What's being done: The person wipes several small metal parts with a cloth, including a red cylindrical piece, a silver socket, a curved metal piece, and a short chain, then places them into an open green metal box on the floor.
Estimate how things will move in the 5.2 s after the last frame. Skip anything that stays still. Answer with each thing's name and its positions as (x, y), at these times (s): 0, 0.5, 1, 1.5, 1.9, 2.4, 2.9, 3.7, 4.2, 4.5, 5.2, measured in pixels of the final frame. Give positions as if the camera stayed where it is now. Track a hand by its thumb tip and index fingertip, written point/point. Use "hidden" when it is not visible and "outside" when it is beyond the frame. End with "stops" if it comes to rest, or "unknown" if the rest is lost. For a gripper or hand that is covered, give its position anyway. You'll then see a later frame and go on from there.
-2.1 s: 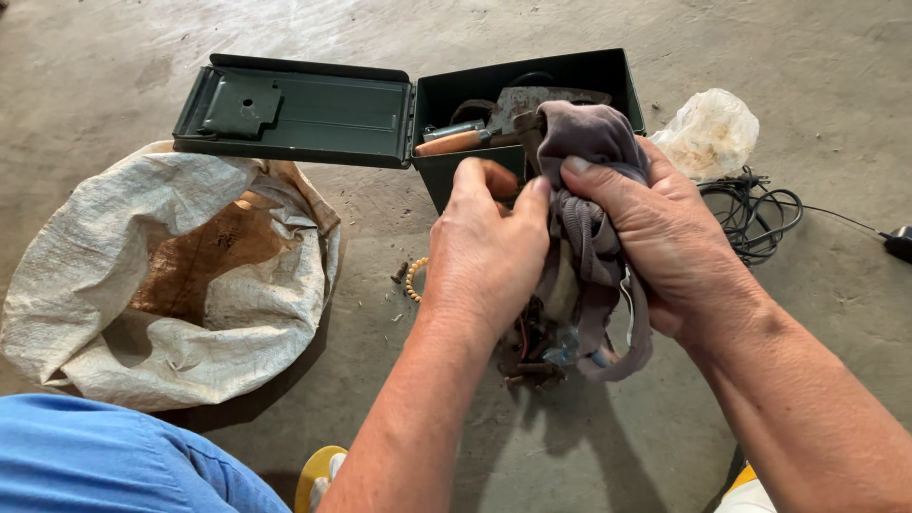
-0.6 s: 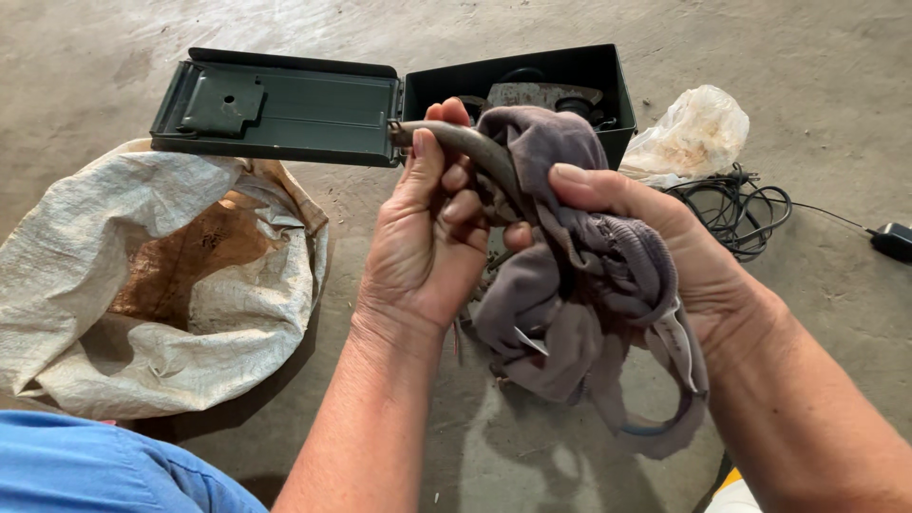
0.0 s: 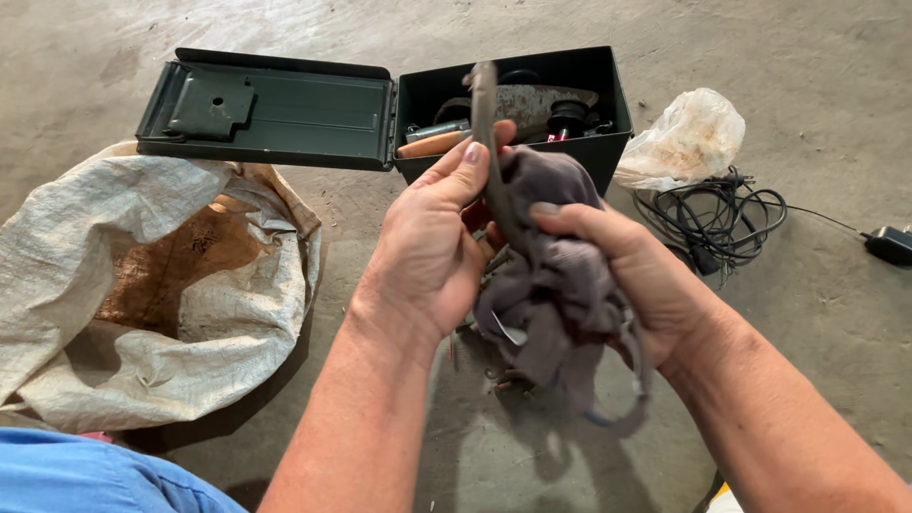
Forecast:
gray-purple cloth: (559, 278) (596, 227) (608, 240) (614, 229) (621, 239) (610, 223) (617, 215) (616, 222) (615, 234) (614, 254) (647, 352)
curved metal piece: (492, 171) (472, 189) (508, 238) (496, 170) (509, 170) (545, 131) (552, 143) (525, 143) (529, 157) stops
left hand: (474, 146)/(505, 131) (475, 174)/(498, 154) (546, 211)/(574, 201) (509, 188)/(530, 177) (503, 176)/(514, 175) (538, 178)/(547, 164) (548, 181)/(565, 171) (549, 180)/(536, 200) (556, 186)/(536, 201) (525, 199)/(521, 177) (536, 357)/(491, 391)
right hand: (544, 213)/(504, 208) (596, 156)/(567, 158) (615, 151)/(588, 164) (640, 137)/(602, 154) (638, 161)/(618, 176) (604, 157)/(600, 153) (611, 150)/(608, 150) (604, 167)/(605, 157) (599, 181)/(607, 162) (601, 196)/(595, 182) (662, 291)/(642, 306)

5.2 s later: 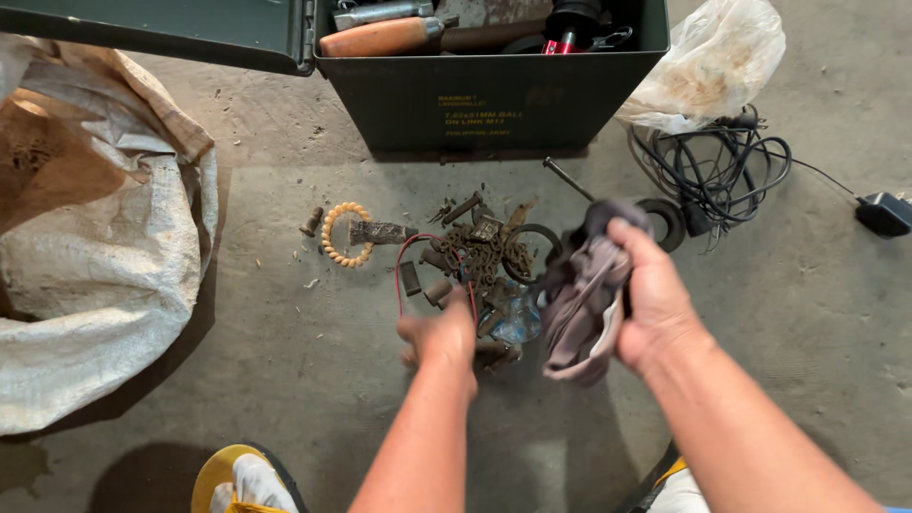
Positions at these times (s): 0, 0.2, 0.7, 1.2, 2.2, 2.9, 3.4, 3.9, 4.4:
gray-purple cloth: (584, 288) (561, 321) (555, 276) (554, 264) (594, 297) (582, 272) (639, 192) (542, 207) (595, 228)
short rusty chain: (482, 256) (482, 256) (482, 256) (498, 206) (511, 237) (592, 185) hidden hidden hidden
left hand: (460, 289)/(406, 324) (487, 290)/(442, 319) (481, 198)/(475, 184) (477, 279)/(481, 215) (440, 243)/(449, 246) (375, 64)/(418, 76) (475, 13)/(499, 30) outside/(505, 24) outside
right hand: (611, 220)/(585, 236) (581, 253)/(558, 269) (576, 207)/(554, 228) (572, 186)/(545, 204) (623, 233)/(600, 239) (625, 192)/(569, 191) (728, 38)/outside (576, 95)/(543, 56) (686, 88)/(578, 77)

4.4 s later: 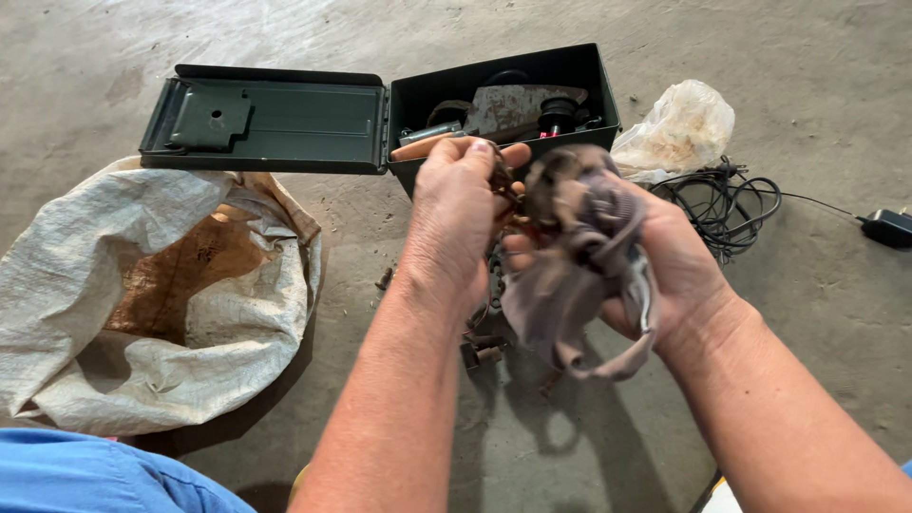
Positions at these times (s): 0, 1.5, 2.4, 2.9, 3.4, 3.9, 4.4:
gray-purple cloth: (577, 256) (578, 276) (577, 279) (551, 296) (590, 267) (574, 288) (618, 274)
short rusty chain: (510, 192) hidden (527, 276) (517, 271) (509, 268) hidden hidden
left hand: (482, 142)/(506, 145) (553, 245)/(548, 259) (514, 266)/(516, 262) (497, 224)/(509, 238) (506, 233)/(503, 231) (532, 282)/(544, 278) (588, 276)/(592, 268)
right hand: (607, 181)/(552, 183) (581, 197)/(549, 203) (564, 219)/(545, 212) (530, 289)/(510, 230) (594, 177)/(557, 181) (550, 215)/(545, 216) (614, 217)/(612, 208)

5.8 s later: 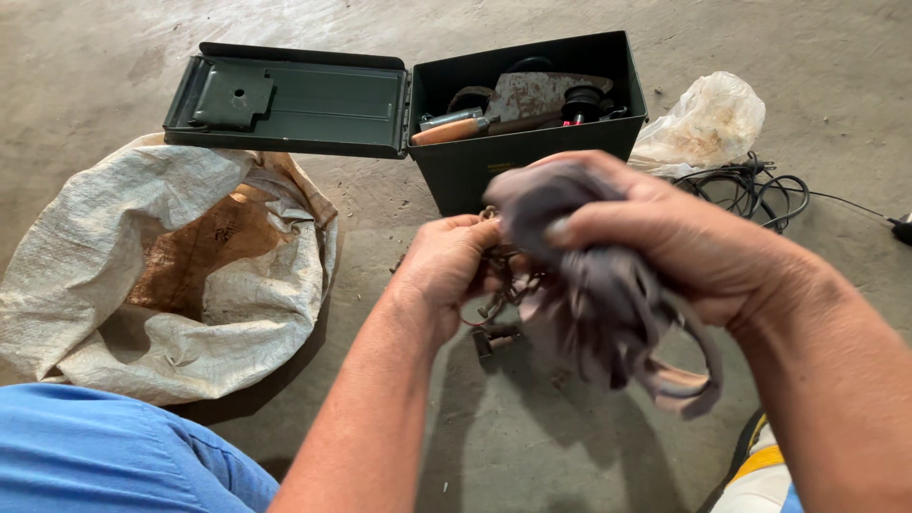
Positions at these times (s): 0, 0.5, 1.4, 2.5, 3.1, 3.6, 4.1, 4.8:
gray-purple cloth: (591, 278) (591, 195) (541, 213) (547, 271) (598, 261) (426, 215) (428, 253) (472, 181)
short rusty chain: (502, 268) (521, 259) (496, 249) (491, 189) (569, 251) hidden hidden (458, 243)
left hand: (508, 225)/(516, 232) (537, 226)/(540, 216) (501, 183)/(509, 188) (472, 119)/(496, 155) (548, 201)/(580, 224) (408, 209)/(454, 205) (404, 217)/(444, 223) (445, 148)/(488, 152)
right hand: (561, 236)/(516, 188) (590, 134)/(554, 93) (514, 240)/(506, 153) (590, 184)/(571, 187) (602, 183)/(571, 189) (399, 265)/(404, 192) (439, 299)/(411, 241) (466, 189)/(489, 176)

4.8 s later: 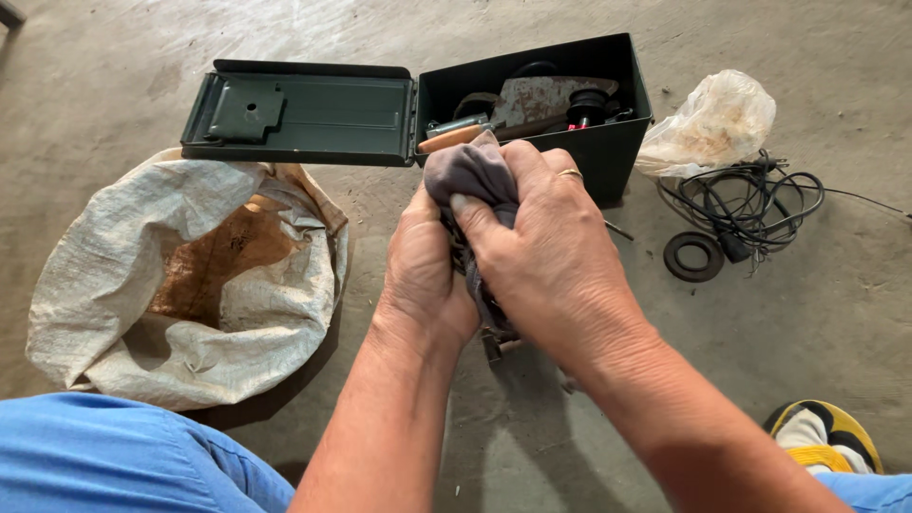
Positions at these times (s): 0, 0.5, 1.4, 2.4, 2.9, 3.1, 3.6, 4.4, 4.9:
gray-purple cloth: (470, 192) (539, 218) (556, 267) (599, 224) (600, 300) (571, 315) (545, 332) (508, 297) (600, 233)
short rusty chain: (459, 254) (507, 258) (454, 236) (472, 234) (434, 226) (434, 210) (437, 208) (450, 186) (466, 250)
left hand: (443, 160)/(486, 162) (498, 188)/(506, 175) (419, 185)/(409, 168) (457, 166)/(466, 135) (434, 142)/(440, 107) (432, 134)/(438, 100) (451, 120)/(466, 77) (412, 167)/(441, 161) (442, 183)/(468, 185)
right hand: (465, 201)/(488, 187) (534, 193)/(549, 191) (513, 203)/(531, 196) (619, 150)/(569, 170) (598, 245)/(510, 219) (568, 271)/(478, 196) (540, 317)/(463, 215) (472, 269)/(460, 190) (577, 126)/(548, 109)

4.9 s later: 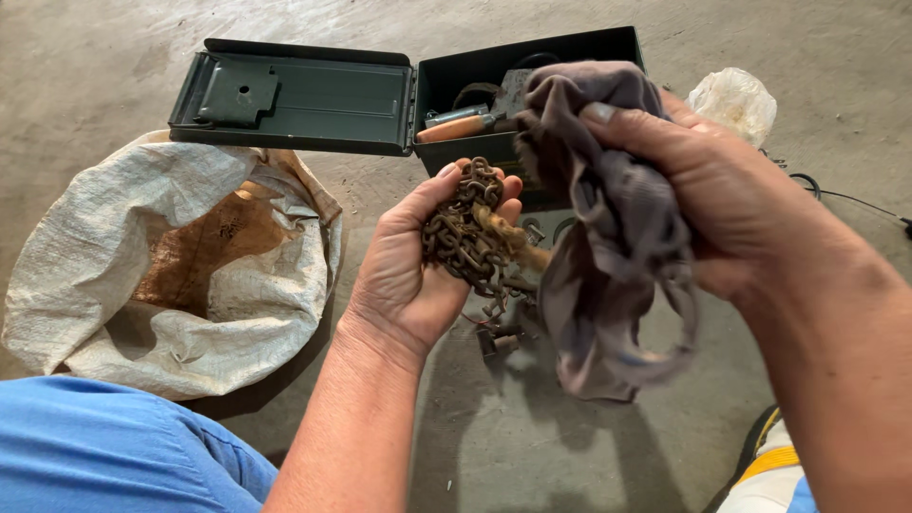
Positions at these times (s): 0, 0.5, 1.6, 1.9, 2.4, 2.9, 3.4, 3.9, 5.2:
gray-purple cloth: (610, 221) (512, 214) (506, 257) (567, 259) (534, 301) (543, 230) (584, 191) (518, 250) (465, 173)
short rusty chain: (473, 235) (471, 207) (430, 182) (418, 174) (441, 161) (484, 181) (488, 184) (425, 161) hidden
left hand: (452, 165)/(478, 169) (438, 124)/(464, 131) (403, 114)/(426, 126) (367, 104)/(397, 113) (373, 81)/(413, 87) (479, 90)/(488, 117) (442, 99)/(477, 114) (382, 130)/(410, 129) (424, 98)/(472, 101)
right hand: (594, 110)/(562, 94) (489, 154)/(497, 141) (465, 184)/(486, 175) (532, 171)/(505, 154) (532, 196)/(498, 209) (544, 145)/(531, 130) (576, 97)/(564, 74) (472, 198)/(485, 200) (419, 182)/(435, 98)

